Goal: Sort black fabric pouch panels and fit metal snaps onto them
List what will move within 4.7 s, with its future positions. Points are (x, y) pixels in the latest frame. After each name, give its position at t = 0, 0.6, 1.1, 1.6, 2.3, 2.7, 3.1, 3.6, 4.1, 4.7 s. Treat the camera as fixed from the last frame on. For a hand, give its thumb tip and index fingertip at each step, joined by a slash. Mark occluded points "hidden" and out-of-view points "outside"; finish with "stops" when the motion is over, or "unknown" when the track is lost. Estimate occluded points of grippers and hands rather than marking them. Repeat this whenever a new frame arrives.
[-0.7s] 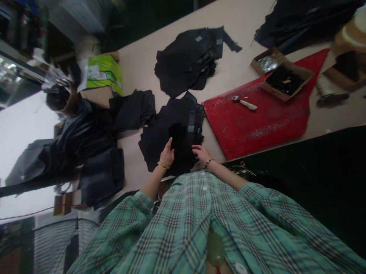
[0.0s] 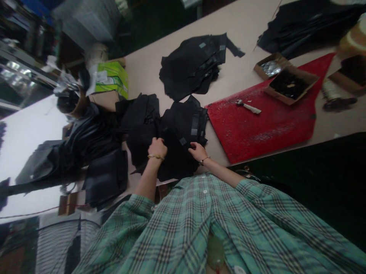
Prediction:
black fabric panel: (146, 149) (163, 149) (165, 145) (165, 145) hidden hidden hidden hidden hidden hidden
black fabric panel with grey patch: hidden hidden hidden (181, 134) (145, 121) (114, 87) (129, 104) stops
black fabric panel: hidden hidden hidden hidden hidden hidden (169, 138) (146, 132) (171, 139) hidden
left hand: (163, 144)/(164, 143) (172, 135)/(172, 124) (198, 135)/(191, 136) (193, 134)/(190, 136) (149, 118)/(146, 99) (122, 95)/(116, 88) (180, 125)/(180, 124) (138, 124)/(141, 118) (189, 130)/(184, 128) (162, 143)/(163, 139)
right hand: (190, 149)/(190, 144) (194, 143)/(198, 138) (196, 142)/(195, 138) (191, 141)/(191, 137) (192, 143)/(193, 138) (194, 141)/(196, 135) (194, 137)/(195, 132) (192, 141)/(191, 137) (196, 143)/(194, 141) (186, 151)/(184, 147)

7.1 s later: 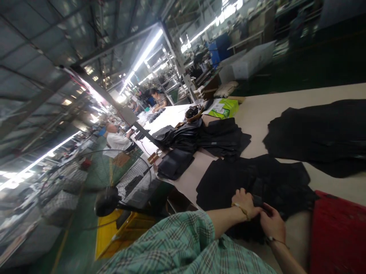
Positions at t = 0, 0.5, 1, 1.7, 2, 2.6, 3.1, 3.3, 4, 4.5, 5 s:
black fabric panel: hidden hidden (225, 188) (215, 177) (190, 158) (222, 184) (222, 184) hidden hidden hidden hidden
black fabric panel: hidden hidden hidden hidden hidden hidden hidden (219, 186) (223, 146) stops
black fabric panel: hidden hidden hidden hidden hidden hidden hidden hidden hidden (231, 192) (218, 184)
left hand: (264, 207)/(253, 199) (260, 211)/(252, 202) (224, 180)/(223, 182) (214, 174)/(212, 174) (189, 157)/(189, 150) (234, 199)/(234, 196) (235, 198)/(233, 195) (213, 177)/(214, 169) (241, 176)/(240, 174) (242, 198)/(240, 191) (210, 168)/(212, 164)
right hand: (261, 209)/(264, 204) (263, 213)/(262, 205) (256, 214)/(255, 206) (236, 197)/(237, 193) (240, 200)/(240, 196) (238, 202)/(239, 198) (233, 201)/(234, 198) (235, 206)/(236, 200) (252, 207)/(253, 203) (241, 207)/(244, 201) (242, 209)/(242, 203)

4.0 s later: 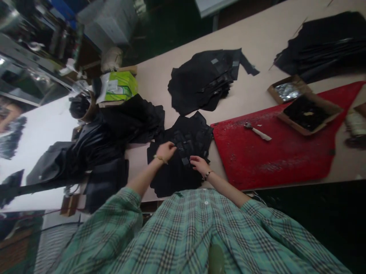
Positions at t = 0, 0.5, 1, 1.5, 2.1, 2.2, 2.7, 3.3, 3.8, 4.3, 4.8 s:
black fabric panel: hidden (173, 166) (160, 171) (165, 169) (162, 167) (162, 167) (162, 167) hidden hidden hidden hidden
black fabric panel: hidden hidden hidden hidden hidden hidden hidden (176, 170) (149, 169) (138, 175) (165, 172)
left hand: (172, 146)/(171, 144) (183, 160)/(178, 156) (144, 161)/(144, 156) (184, 166)/(181, 163) (179, 169)/(180, 164) (183, 169)/(181, 163) (174, 168)/(174, 159) (190, 168)/(188, 163) (140, 166)/(141, 159) (121, 170)/(123, 164) (167, 161)/(168, 161)
right hand: (191, 161)/(189, 158) (185, 168)/(184, 161) (186, 169)/(184, 163) (185, 168)/(184, 162) (184, 170)/(185, 165) (184, 169)/(184, 166) (190, 169)/(191, 161) (191, 168)/(188, 163) (193, 168)/(192, 160) (191, 165)/(192, 164) (190, 164)/(188, 162)

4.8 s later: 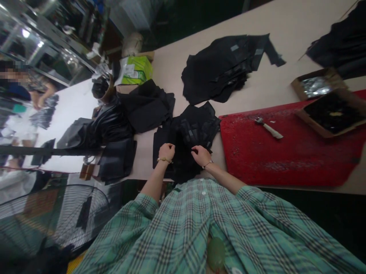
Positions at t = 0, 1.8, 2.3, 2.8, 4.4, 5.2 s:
black fabric panel: (167, 152) (164, 145) (164, 145) hidden hidden hidden
black fabric panel: hidden hidden hidden (119, 144) (158, 149) (158, 149)
left hand: (172, 146)/(173, 146) (197, 140)/(187, 144) unknown

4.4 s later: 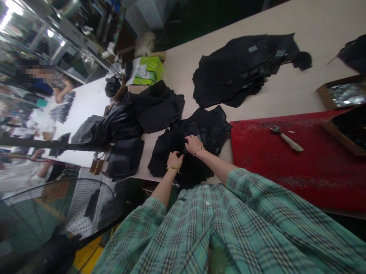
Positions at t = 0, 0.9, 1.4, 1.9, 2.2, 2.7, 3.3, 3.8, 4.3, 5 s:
black fabric strip with grey patch: (184, 146) (182, 141) (222, 93) (334, 72) stops
black fabric panel: hidden hidden hidden (175, 154) (145, 155) (174, 153) (169, 154) (169, 154) hidden hidden
left hand: (182, 155)/(178, 153) (188, 156)/(183, 154) (185, 156)/(183, 153) (181, 157)/(182, 153) (133, 151)/(130, 144) (189, 159)/(185, 155) (189, 159)/(186, 155) (186, 156)/(184, 155) (178, 154)/(176, 147) (186, 148)/(187, 140)
right hand: (186, 144)/(185, 140) (178, 136)/(180, 132) (228, 88)/(233, 92) (291, 87)/(286, 90) (230, 135)/(230, 133) (198, 162)/(195, 158) (192, 165)/(191, 160) (190, 165)/(188, 160) (197, 158)/(196, 153) (199, 149)/(201, 142)

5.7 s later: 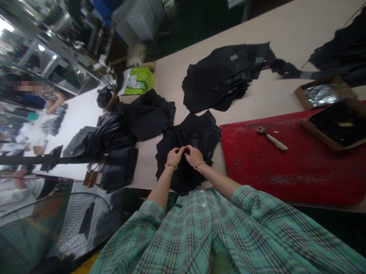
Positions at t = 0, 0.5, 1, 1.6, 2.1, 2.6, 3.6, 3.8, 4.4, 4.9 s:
black fabric panel with grey patch: (177, 152) (122, 127) (134, 109) stops
black fabric panel: hidden hidden (175, 163) (134, 164) (169, 164) hidden hidden hidden hidden hidden
black fabric panel: hidden hidden hidden hidden hidden (158, 163) (169, 164) (168, 161) stops
left hand: (180, 150)/(176, 148) (115, 121)/(103, 102) (181, 155)/(179, 158) (147, 161)/(141, 151) (187, 170)/(184, 166) (155, 162)/(154, 161) (178, 162)/(180, 160) (184, 163)/(181, 159) (182, 161)/(185, 159) (185, 161)/(183, 159)
right hand: (185, 154)/(183, 148) (192, 162)/(189, 158) (198, 167)/(196, 161) (188, 175)/(186, 169) (191, 172)/(189, 167) (190, 171)/(187, 167) (186, 174)/(186, 162) (187, 167)/(188, 160) (188, 166)/(191, 157) (186, 161)/(188, 158)

